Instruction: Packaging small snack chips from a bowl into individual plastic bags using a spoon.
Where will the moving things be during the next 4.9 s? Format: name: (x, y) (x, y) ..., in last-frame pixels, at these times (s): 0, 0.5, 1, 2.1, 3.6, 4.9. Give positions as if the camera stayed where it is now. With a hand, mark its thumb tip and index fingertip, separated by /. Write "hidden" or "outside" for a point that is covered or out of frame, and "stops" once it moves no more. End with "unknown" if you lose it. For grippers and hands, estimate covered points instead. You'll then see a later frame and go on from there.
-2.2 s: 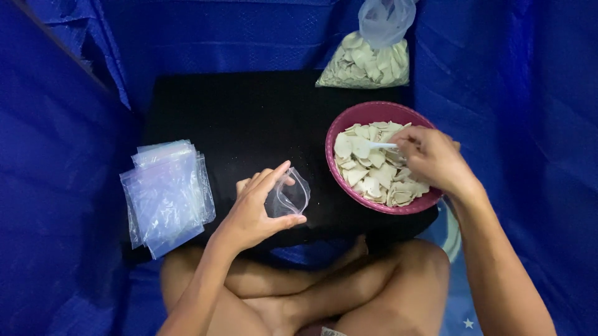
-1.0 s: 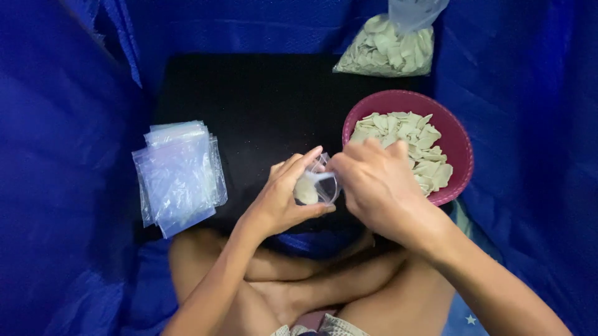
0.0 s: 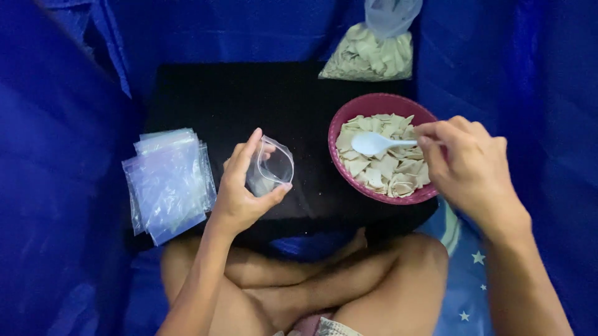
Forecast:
white plastic spoon: (385, 144) (373, 144) (367, 148) (395, 151) (388, 165) (412, 156)
small clear zip bag: (270, 168) (304, 175) (306, 173) (283, 161) (307, 190) (313, 181)
left hand: (286, 189)/(261, 133) (318, 202)/(299, 140) (319, 200)/(300, 137) (269, 158)/(274, 159) (303, 184)/(302, 182) (298, 171)/(307, 169)
right hand: (428, 141)/(422, 133) (394, 146)/(395, 147) (401, 152)/(397, 150) (435, 157)/(435, 153) (418, 164)/(412, 165) (453, 153)/(454, 151)

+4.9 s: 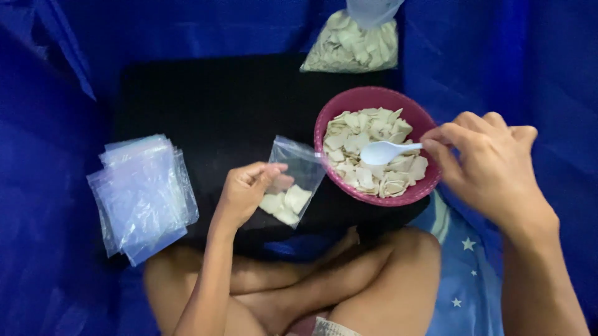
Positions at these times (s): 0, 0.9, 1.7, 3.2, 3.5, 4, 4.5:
white plastic spoon: (392, 150) (417, 151) (379, 147) (404, 122) (439, 145) (393, 162) (408, 193)
small clear zip bag: (292, 181) (276, 166) (277, 170) stops
left hand: (276, 173)/(285, 169) (257, 160)/(270, 159) (257, 164)/(270, 162) (262, 166)/(276, 164) stops
right hand: (433, 145)/(434, 143) (445, 139)/(454, 140) (398, 145)/(402, 150) (419, 123)/(423, 127) (460, 138)/(466, 148) (402, 166)/(402, 174) (426, 188)/(436, 194)

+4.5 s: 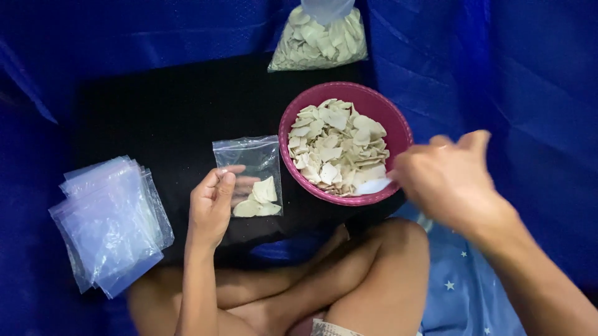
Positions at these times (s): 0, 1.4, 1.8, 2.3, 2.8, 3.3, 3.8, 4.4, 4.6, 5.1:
white plastic spoon: (379, 184) (341, 143) (367, 147) (311, 135) (346, 131) (320, 147) (340, 138) (333, 144) (330, 146) (332, 138)
right hand: (396, 177)/(406, 182) (357, 138)/(369, 149) (386, 145)/(395, 147) (327, 131)/(329, 139) (365, 126)/(370, 131) (333, 142)/(343, 151) (362, 130)/(360, 138) (337, 138)/(342, 141) (345, 143)/(343, 149) (350, 132)/(347, 139)

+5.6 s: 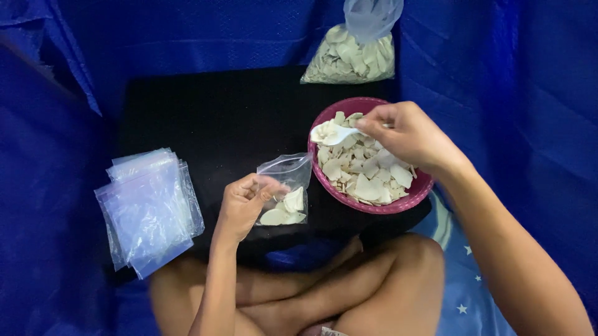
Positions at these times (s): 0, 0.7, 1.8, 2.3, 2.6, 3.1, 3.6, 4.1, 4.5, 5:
white plastic spoon: (346, 132) (301, 155) (371, 151) (372, 153) (371, 148) (310, 141) (277, 175) (298, 137) (369, 141) (371, 144)
small clear zip bag: (283, 190) (283, 193) (282, 193) (283, 193) (282, 193) (283, 195) (281, 195) (271, 189) (265, 180) (275, 186)
left hand: (283, 185)/(282, 184) (273, 183)/(276, 180) (252, 173)/(276, 169) (253, 174)/(277, 169) (253, 173)/(276, 169) (255, 174)/(277, 170) (258, 173)/(277, 170) (244, 171)/(267, 164) (234, 171)/(261, 163) (243, 168)/(271, 165)
right hand: (364, 127)/(358, 135) (320, 146)/(317, 153) (390, 145)/(388, 155) (389, 149)/(385, 159) (392, 143)/(385, 153) (329, 134)/(325, 141) (295, 161)/(303, 166) (318, 130)/(326, 133) (391, 134)/(393, 137) (361, 158)/(364, 165)

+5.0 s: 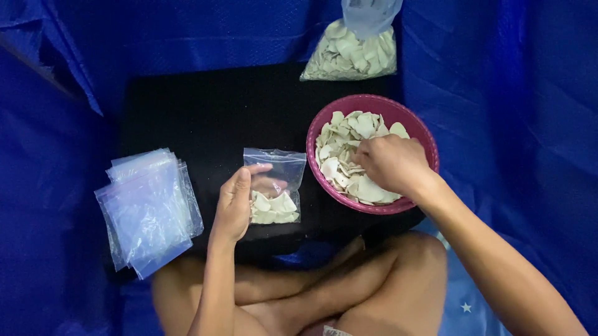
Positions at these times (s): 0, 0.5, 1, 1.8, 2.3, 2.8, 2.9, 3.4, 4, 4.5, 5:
white plastic spoon: (372, 144) (372, 147) (318, 136) (303, 128) (381, 145) (370, 148) (376, 143) (365, 151) stops
small clear zip bag: (274, 186) (276, 188) (277, 189) (270, 187) (272, 188) (274, 188) (274, 188) (270, 188) (250, 172) (248, 163) (258, 158)
left hand: (242, 169)/(270, 165) (242, 170)/(270, 166) (246, 171)/(272, 166) (238, 170)/(261, 154) (242, 172)/(266, 159) (242, 171)/(266, 158) (242, 171)/(267, 158) (241, 172)/(266, 159) (209, 172)/(231, 149) (239, 179)/(236, 181) (246, 187)/(235, 168)
right hand: (361, 158)/(364, 164) (393, 141)/(387, 149) (336, 129)/(334, 135) (317, 122)/(325, 125) (393, 136)/(401, 145) (393, 141)/(387, 148) (397, 136)/(392, 143) (387, 134)/(404, 100) (251, 194)/(247, 185) (257, 179)/(257, 162) (265, 176)/(264, 166)

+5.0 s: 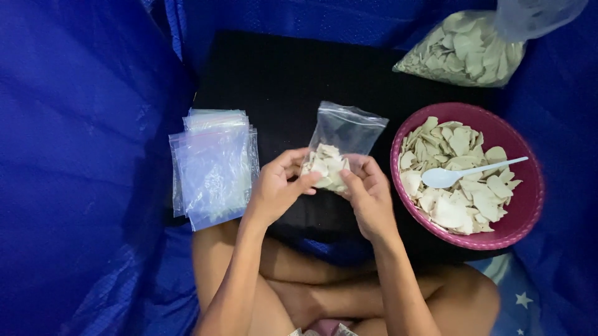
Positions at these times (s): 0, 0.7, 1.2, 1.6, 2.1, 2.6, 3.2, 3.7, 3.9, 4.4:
small clear zip bag: (341, 147) (339, 157) (337, 158) (320, 165) (301, 169) (301, 163) (318, 154) (319, 163) (322, 165) (316, 168)
left hand: (322, 176)/(314, 151) (315, 178)/(313, 166) (315, 180)/(314, 172) (309, 185)/(290, 145) (286, 175)/(243, 140) (287, 164)/(272, 143) (301, 162)/(288, 131) (290, 161)/(286, 135) stops
right hand: (343, 170)/(343, 157) (347, 171)/(349, 161) (332, 174)/(342, 155) (330, 175)/(339, 161) (337, 174)/(338, 173) (332, 174)/(333, 177) (355, 164)/(343, 163) (362, 169)/(347, 165) (365, 171)/(351, 165) (357, 170)/(344, 168)

